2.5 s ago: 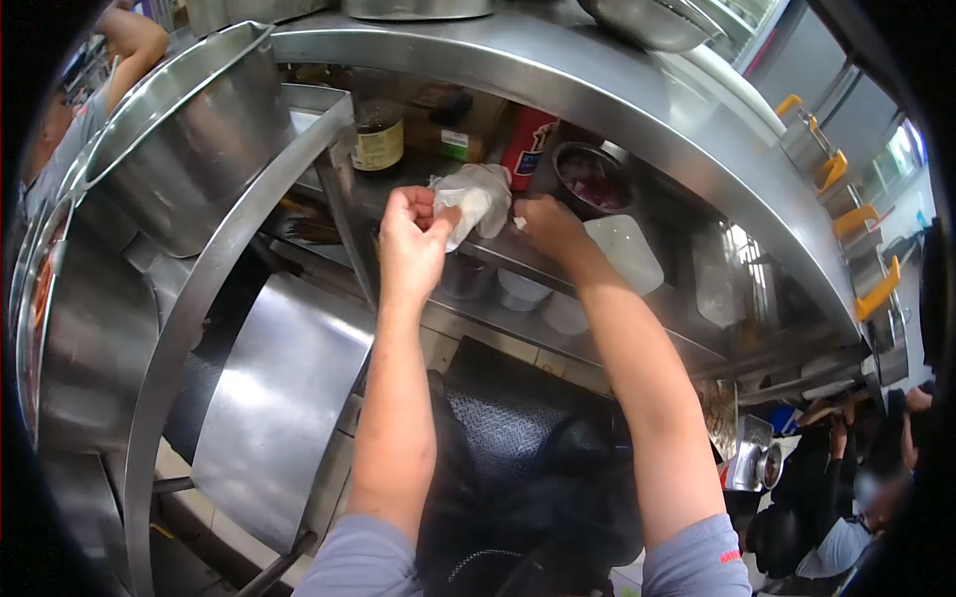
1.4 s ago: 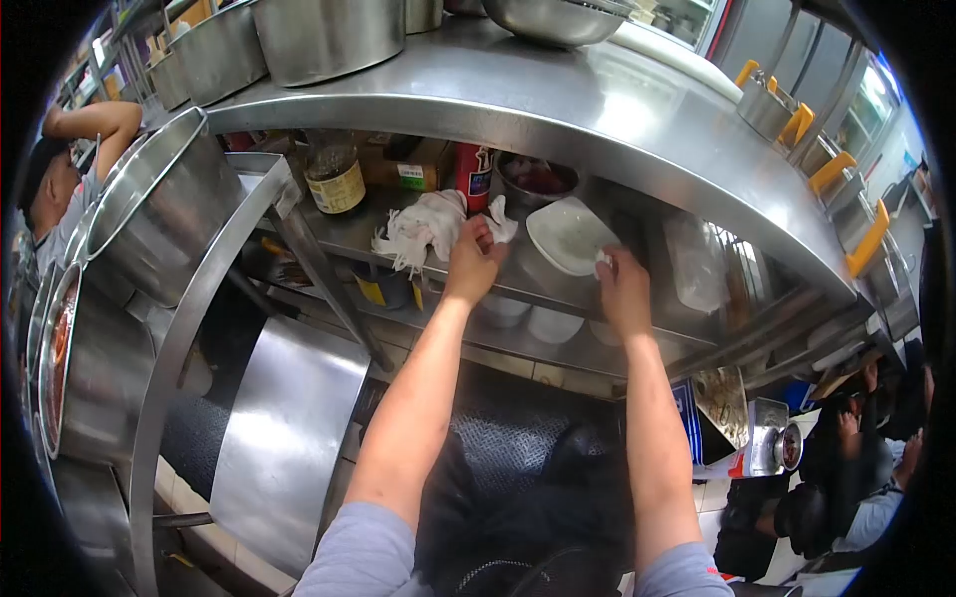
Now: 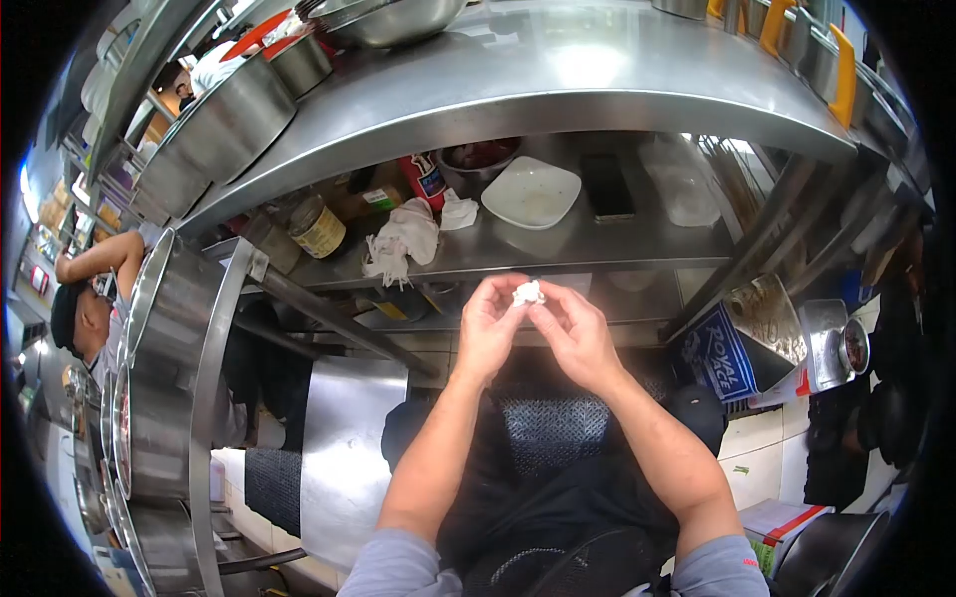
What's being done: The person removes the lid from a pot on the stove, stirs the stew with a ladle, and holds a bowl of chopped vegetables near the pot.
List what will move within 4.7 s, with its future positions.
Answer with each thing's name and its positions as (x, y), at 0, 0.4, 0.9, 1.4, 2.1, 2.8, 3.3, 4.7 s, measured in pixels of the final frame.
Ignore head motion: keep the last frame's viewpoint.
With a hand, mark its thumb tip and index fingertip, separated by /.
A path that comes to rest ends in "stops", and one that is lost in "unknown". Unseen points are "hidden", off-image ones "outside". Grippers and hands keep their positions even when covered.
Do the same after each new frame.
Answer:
small torn wad of tissue: (527, 294) (551, 293) (478, 306) (493, 328) (510, 353) hidden hidden hidden
left hand: (533, 301)/(530, 283) (548, 306)/(548, 275) (453, 287)/(473, 294) (411, 357)/(400, 382) (526, 344)/(529, 350) (518, 406)/(521, 415) outside/(853, 52) outside
right hand: (541, 304)/(540, 292) (558, 290)/(556, 291) (507, 347)/(495, 314) (638, 342)/(634, 325) (608, 354)/(611, 354) (617, 409)/(607, 398) unknown

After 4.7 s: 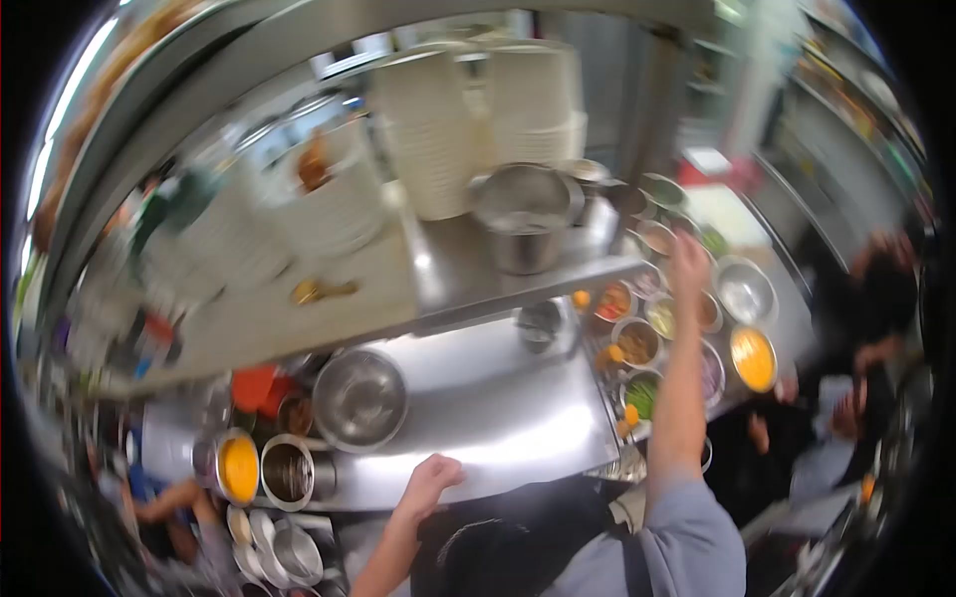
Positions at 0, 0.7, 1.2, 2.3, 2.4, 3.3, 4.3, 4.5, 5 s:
left hand: (455, 464)/(458, 464) (492, 561)/(487, 561) outside/(407, 594) (352, 581)/(410, 551) (348, 593)/(408, 556) outside outside outside outside
right hand: (675, 239)/(677, 230) (527, 547)/(533, 540) (444, 576)/(439, 571) (402, 539)/(386, 537) (401, 528)/(389, 529) outside outside outside outside

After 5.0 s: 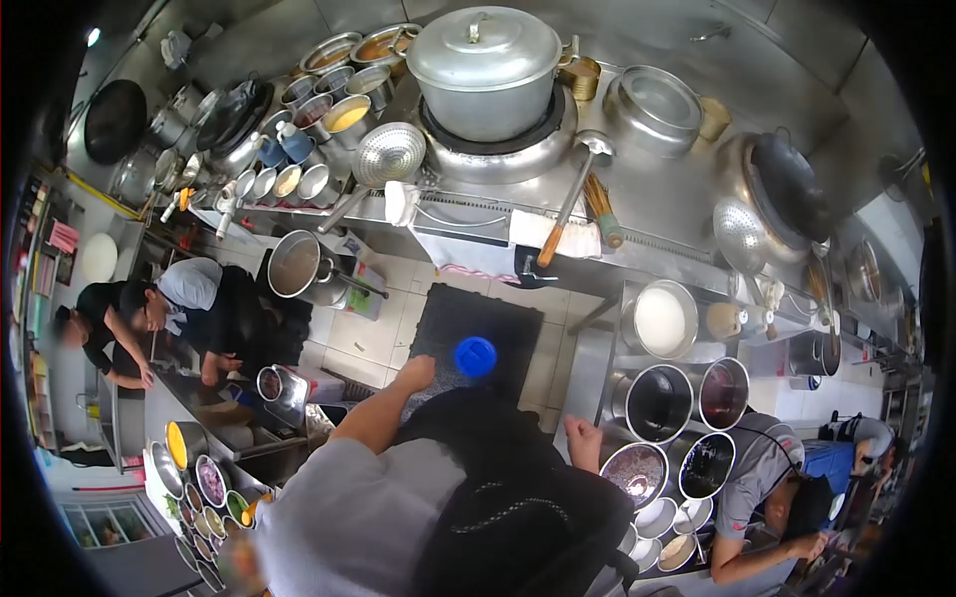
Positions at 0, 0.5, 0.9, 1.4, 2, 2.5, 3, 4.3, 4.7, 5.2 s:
plastic container with blue lid: (475, 357) (475, 357) (475, 357) (479, 353) (519, 355) (601, 395) (603, 397) (603, 397) hidden hidden
folded white cloth: (400, 203) (400, 203) (400, 203) (400, 203) (400, 203) (400, 203) (400, 203) (461, 15) (479, 24) outside
large metal pot lid: (482, 48) (482, 48) (482, 48) (482, 48) (482, 48) (482, 48) (482, 48) (482, 45) (487, 53) outside
long metal ladle with wooden handle: (574, 194) (574, 194) (574, 194) (574, 194) (574, 194) (574, 194) (574, 194) (599, 149) (662, 148) (716, 170)
left hand: (432, 369)/(430, 368) (431, 338)/(433, 340) (412, 336)/(410, 328) (417, 344)/(428, 326) (422, 354)/(431, 336) (425, 363)/(430, 347) (382, 239)/(376, 234) (459, 0)/outside (486, 27)/(465, 7) outside
right hand: (567, 417)/(564, 434) (527, 406)/(522, 407) (484, 374)/(489, 377) (481, 362)/(498, 368) (519, 376)/(528, 380) (595, 414)/(590, 411) (522, 405)/(521, 405) (552, 204)/(557, 211) (606, 210)/(611, 215) (658, 221)/(664, 224)

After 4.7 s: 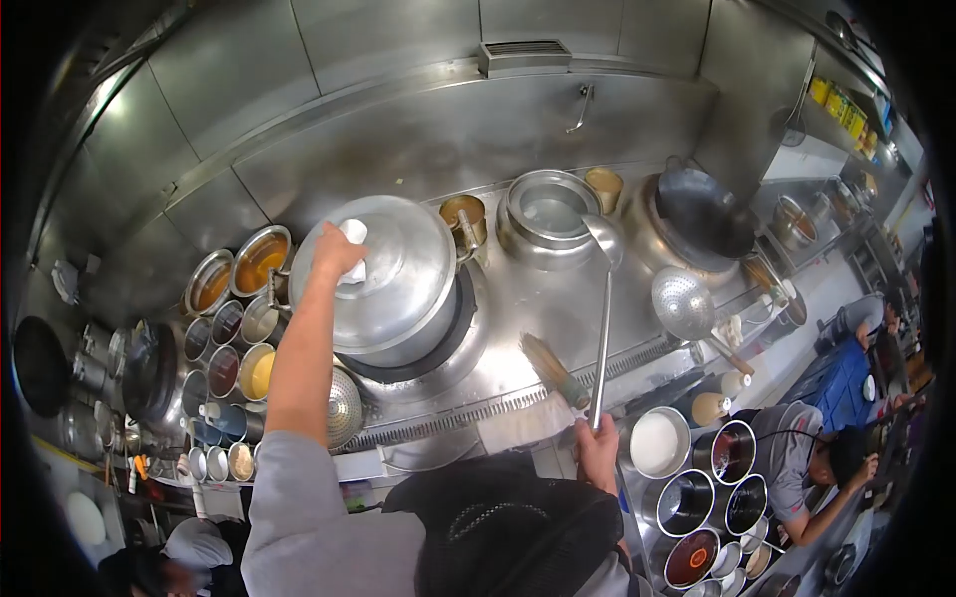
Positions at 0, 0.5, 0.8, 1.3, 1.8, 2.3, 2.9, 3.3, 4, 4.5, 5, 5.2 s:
folded white cloth: (353, 248) (398, 187) (559, 198) (624, 293) (622, 311) (615, 308) (602, 318) (465, 393) (268, 306) (264, 292) stops
large metal pot lid: (373, 272) (408, 205) (556, 215) (604, 327) (604, 344) (597, 340) (592, 327) stops
long metal ladle with wooden handle: (605, 321) (662, 319) (717, 315) (716, 337) (693, 334) (674, 312) (633, 299) (539, 264) (401, 319) (426, 299) (454, 279) (427, 284)
left hand: (362, 250)/(329, 228) (407, 170)/(375, 117) (570, 186)/(536, 126) (621, 303)/(609, 273) (618, 321)/(604, 293) (619, 322)/(604, 299) (602, 329)/(596, 309) (441, 364)/(468, 364) (250, 296)/(251, 291) (258, 280)/(250, 274) (278, 287)/(251, 279) (276, 286)/(252, 280)
right hand: (579, 420)/(584, 418) (634, 412)/(638, 406) (670, 421)/(674, 412) (673, 438)/(680, 429) (661, 425)/(669, 413) (644, 409)/(652, 399) (610, 400)/(617, 388) (552, 357)/(556, 328) (398, 333)/(384, 313) (413, 311)/(391, 279) (453, 293)/(441, 270) (421, 310)/(419, 287)

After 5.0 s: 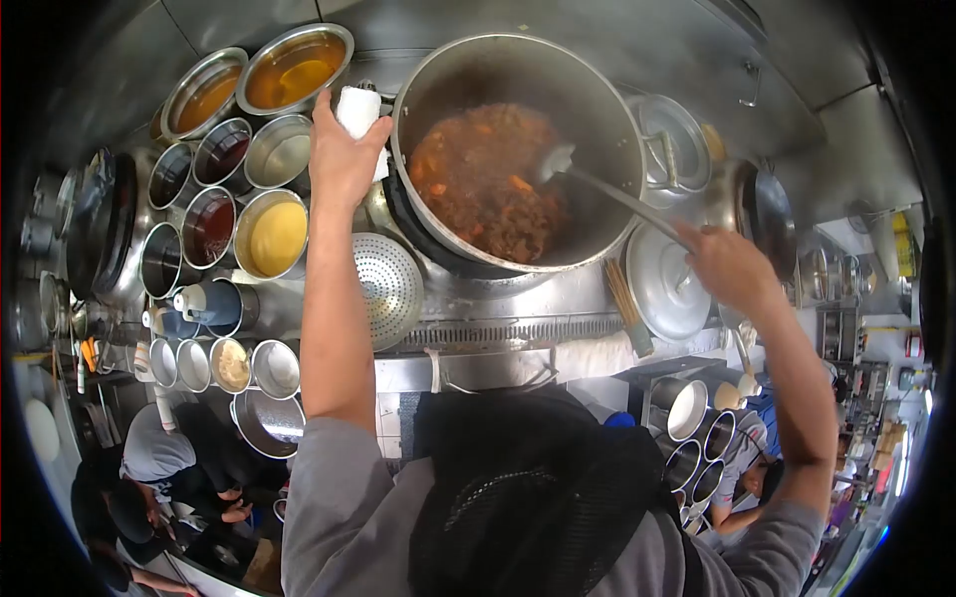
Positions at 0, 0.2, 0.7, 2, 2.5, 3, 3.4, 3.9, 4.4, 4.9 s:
folded white cloth: (361, 122) (360, 120) (355, 124) (402, 363) (412, 363) (416, 368) stops
long metal ladle with wooden handle: (620, 197) (579, 182) (629, 252) (577, 224) (619, 224) (608, 220) (614, 217) (627, 220) (616, 216) (593, 213)
left hand: (386, 120)/(322, 92) (384, 118)/(324, 94) (380, 113)/(323, 99) (416, 357)/(389, 329) (423, 382)/(391, 342) (424, 386)/(391, 345) stops
right hand: (695, 261)/(680, 219) (642, 254)/(634, 215) (732, 337)/(714, 284) (678, 280)/(654, 238) (712, 322)/(704, 289) (683, 294)/(675, 268) (683, 261)/(667, 258) (697, 294)/(686, 274) (682, 298)/(676, 267) (661, 257)/(643, 250)

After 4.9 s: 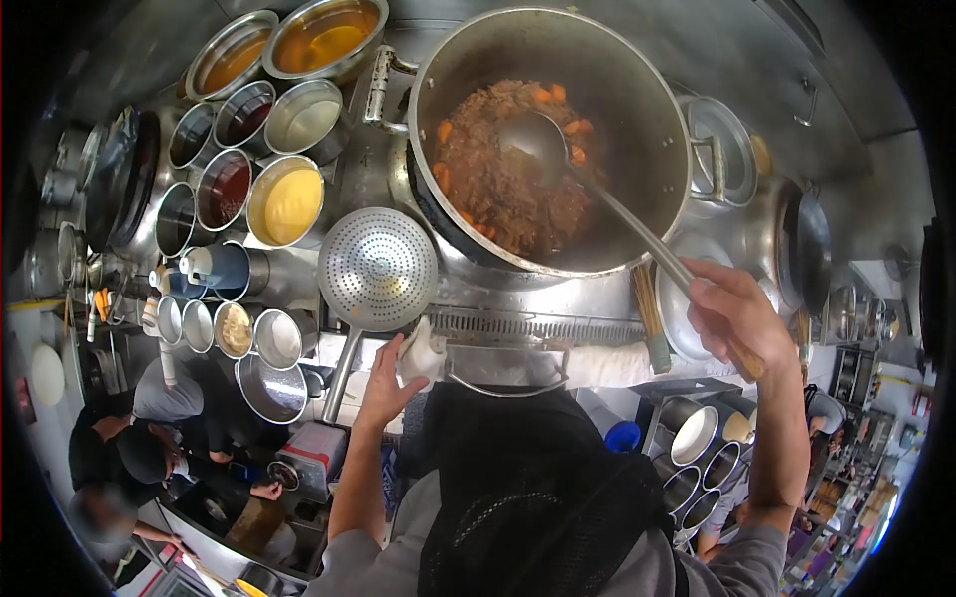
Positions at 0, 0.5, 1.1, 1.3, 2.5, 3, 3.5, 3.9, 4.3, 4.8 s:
long metal ladle with wooden handle: (627, 219) (648, 219) (604, 307) (595, 323) (491, 351) (435, 327) (608, 273) (588, 192) (698, 276) (616, 192)
left hand: (424, 382)/(399, 336) (422, 378)/(398, 331) (418, 379)/(394, 337) (416, 379)/(392, 336) (356, 357)/(338, 334) (352, 364)/(344, 353) (352, 341)/(343, 330) (382, 345)/(375, 335) (395, 329)/(390, 318) (390, 340)/(385, 330)
right hand: (697, 283)/(677, 269) (723, 324)/(703, 298) (692, 460)/(679, 417) (677, 480)/(667, 435) (619, 503)/(608, 450) (532, 411)/(520, 371) (681, 459)/(699, 404) (669, 286)/(659, 235) (796, 378)/(791, 325) (691, 300)/(687, 254)

